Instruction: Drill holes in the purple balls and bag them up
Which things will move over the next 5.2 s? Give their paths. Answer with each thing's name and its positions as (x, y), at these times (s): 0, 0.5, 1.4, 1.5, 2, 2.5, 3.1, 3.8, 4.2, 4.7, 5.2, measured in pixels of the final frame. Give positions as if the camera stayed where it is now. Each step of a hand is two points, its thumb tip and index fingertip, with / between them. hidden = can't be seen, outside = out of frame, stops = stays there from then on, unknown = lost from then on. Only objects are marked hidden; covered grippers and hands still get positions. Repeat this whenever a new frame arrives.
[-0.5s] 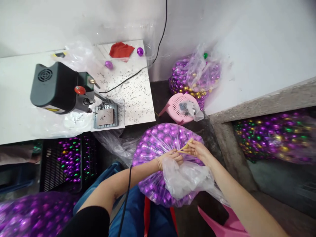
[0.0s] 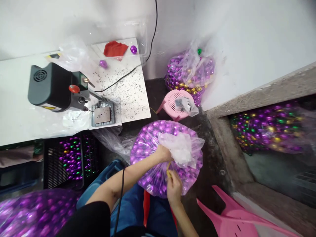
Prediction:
clear bag of purple balls: (165, 158) (163, 160) (159, 159) (159, 159) (158, 158) (157, 157) (156, 157) (159, 157) stops
yellow tie strip: (168, 169) (168, 159) (169, 143) (176, 139) (178, 136) (157, 142) (161, 142) (161, 152) (169, 151) (171, 149) (168, 145)
right hand: (168, 169)/(166, 170) (155, 137)/(158, 138) (169, 137)/(169, 139) (175, 136)/(174, 139) (176, 132)/(175, 135) (158, 137)/(161, 139) (164, 147)/(169, 150) (167, 141)/(169, 144) (182, 145)/(183, 149) (174, 139)/(173, 144) (166, 144)/(169, 146)

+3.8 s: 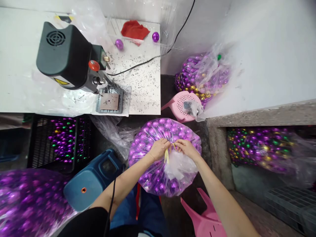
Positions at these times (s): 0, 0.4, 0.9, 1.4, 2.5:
yellow tie strip: (167, 151) (175, 152) (177, 151) (175, 146) (173, 151)
left hand: (171, 148)/(168, 147) (163, 150)/(160, 156) (174, 148)/(170, 152) (173, 147)/(175, 151) (171, 151)/(172, 151)
right hand: (174, 142)/(175, 145) (188, 148)/(188, 153) (182, 141)/(179, 146) (173, 145)/(175, 147) (171, 149)/(172, 149)

